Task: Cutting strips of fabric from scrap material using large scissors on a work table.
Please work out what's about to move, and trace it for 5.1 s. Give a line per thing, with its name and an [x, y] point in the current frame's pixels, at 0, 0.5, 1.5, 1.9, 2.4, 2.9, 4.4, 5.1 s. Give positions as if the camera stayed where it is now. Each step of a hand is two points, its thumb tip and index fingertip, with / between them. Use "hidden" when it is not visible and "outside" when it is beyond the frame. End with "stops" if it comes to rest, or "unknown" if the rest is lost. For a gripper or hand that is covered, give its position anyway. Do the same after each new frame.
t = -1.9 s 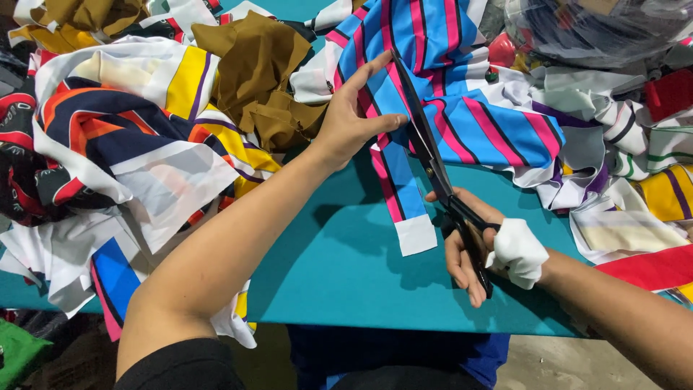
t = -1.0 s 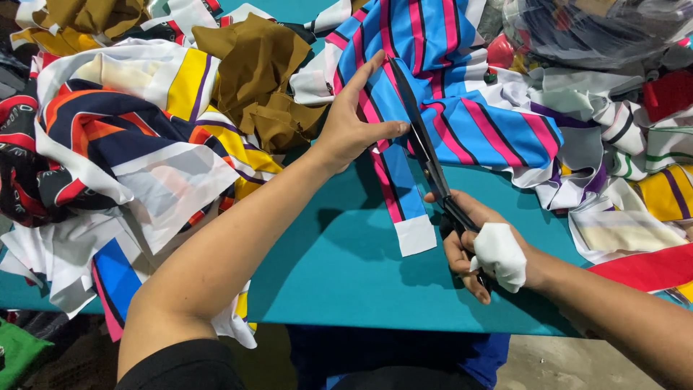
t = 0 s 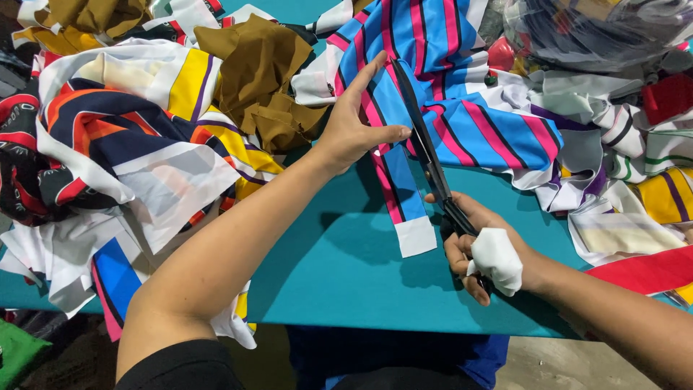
left hand: [408, 130]/[384, 55] [406, 124]/[384, 54] [411, 126]/[383, 53] [410, 125]/[384, 53] [404, 114]/[384, 46] [408, 123]/[385, 48] [402, 119]/[382, 46] [399, 111]/[384, 44]
right hand: [457, 231]/[427, 194] [460, 238]/[430, 192] [467, 244]/[431, 197] [449, 248]/[428, 193] [465, 245]/[431, 196] [453, 246]/[431, 194] [448, 245]/[425, 198] [463, 248]/[429, 199]

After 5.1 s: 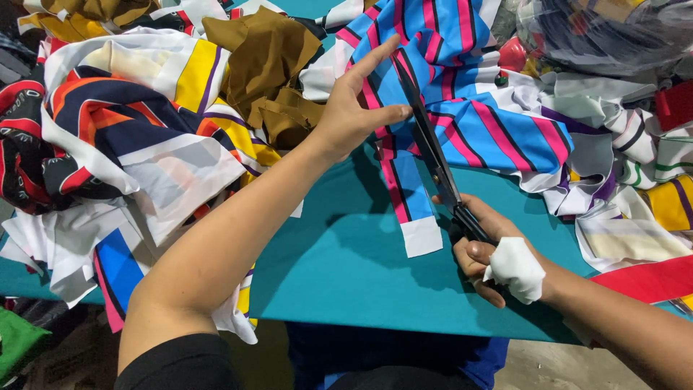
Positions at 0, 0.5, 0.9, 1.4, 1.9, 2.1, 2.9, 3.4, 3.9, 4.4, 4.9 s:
left hand: [409, 109]/[396, 39] [415, 114]/[394, 37] [406, 98]/[397, 39] [415, 114]/[394, 39] [419, 116]/[395, 39] [409, 102]/[397, 41] [419, 115]/[394, 38] [410, 98]/[398, 40] [420, 111]/[401, 42] [424, 117]/[400, 39] [414, 104]/[400, 38]
right hand: [470, 250]/[436, 199] [461, 245]/[436, 196] [456, 249]/[433, 197] [471, 250]/[438, 198] [456, 245]/[435, 195] [455, 247]/[436, 195] [467, 245]/[437, 198] [457, 250]/[437, 196] [468, 252]/[439, 197] [456, 252]/[438, 198] [464, 248]/[440, 199]

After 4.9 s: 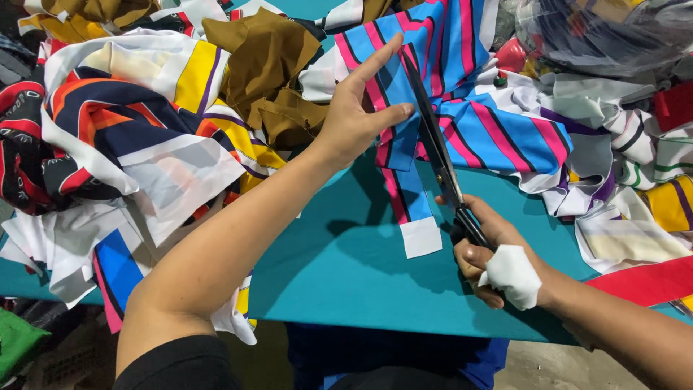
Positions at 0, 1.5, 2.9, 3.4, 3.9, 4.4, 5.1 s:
left hand: [413, 105]/[398, 39] [419, 115]/[399, 40] [417, 113]/[397, 39] [417, 120]/[401, 41] [403, 95]/[398, 43] [417, 114]/[396, 41] [405, 97]/[398, 44]

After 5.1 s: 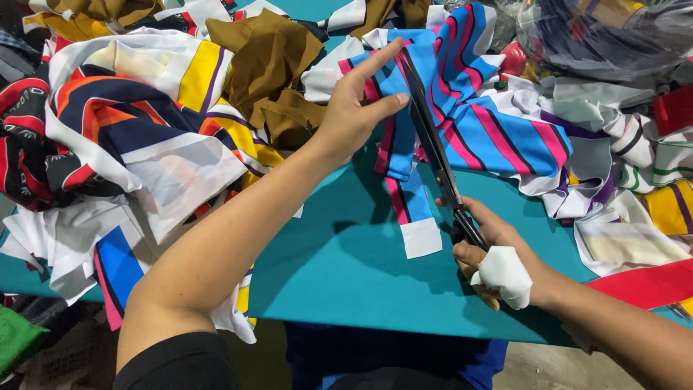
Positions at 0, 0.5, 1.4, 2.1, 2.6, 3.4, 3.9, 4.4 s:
left hand: [406, 98]/[400, 45] [419, 118]/[397, 41] [414, 110]/[399, 41] [422, 119]/[399, 38] [413, 106]/[399, 41] [413, 102]/[400, 42] [414, 109]/[397, 39] [419, 122]/[396, 40]

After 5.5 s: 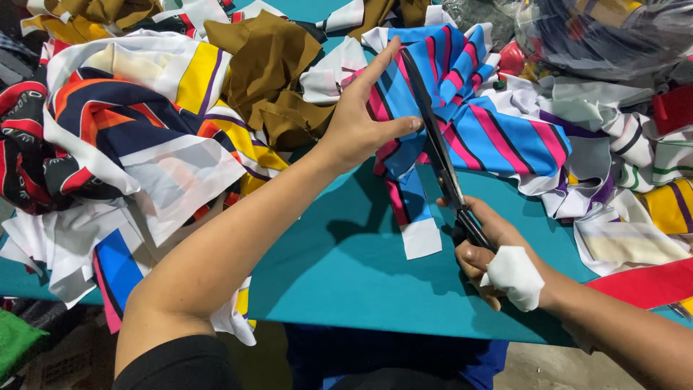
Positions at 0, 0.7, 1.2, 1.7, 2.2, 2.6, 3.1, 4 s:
large black scissors: [450, 190] [450, 190] [450, 190] [462, 165] [414, 219] stops
left hand: [421, 120]/[397, 42] [408, 105]/[401, 43] [418, 120]/[396, 43] [335, 54]/[350, 41] [363, 70]/[371, 51] [371, 77]/[376, 55] [375, 83]/[378, 57] [388, 136]/[385, 127]
right hand: [461, 249]/[438, 202] [460, 250]/[438, 202] [458, 249]/[438, 201] [485, 246]/[475, 161] [463, 276]/[441, 216] [484, 274]/[445, 216] [530, 209]/[543, 154] [329, 166]/[345, 55]

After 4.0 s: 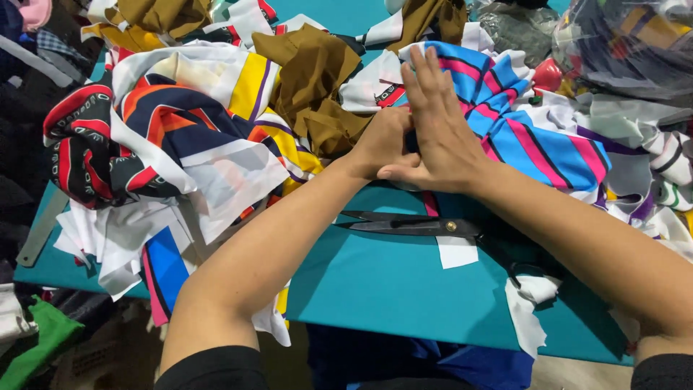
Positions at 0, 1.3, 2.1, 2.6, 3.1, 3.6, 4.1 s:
blue fabric with pink and black stripes: [493, 121] [484, 121] [483, 118] [490, 123] [486, 116] [472, 115] [477, 119]
left hand: [431, 146]/[428, 138] [438, 127]/[446, 118] [464, 205]/[460, 183] [434, 142]/[438, 100] [453, 147]/[441, 142] [471, 217]/[478, 206] [448, 162]/[455, 134]
right hand: [376, 173]/[404, 69] [551, 148]/[538, 138] [556, 142]/[550, 121] [510, 167]/[512, 126] [577, 141]/[568, 111] [567, 147]/[553, 145] [569, 148]/[558, 113]

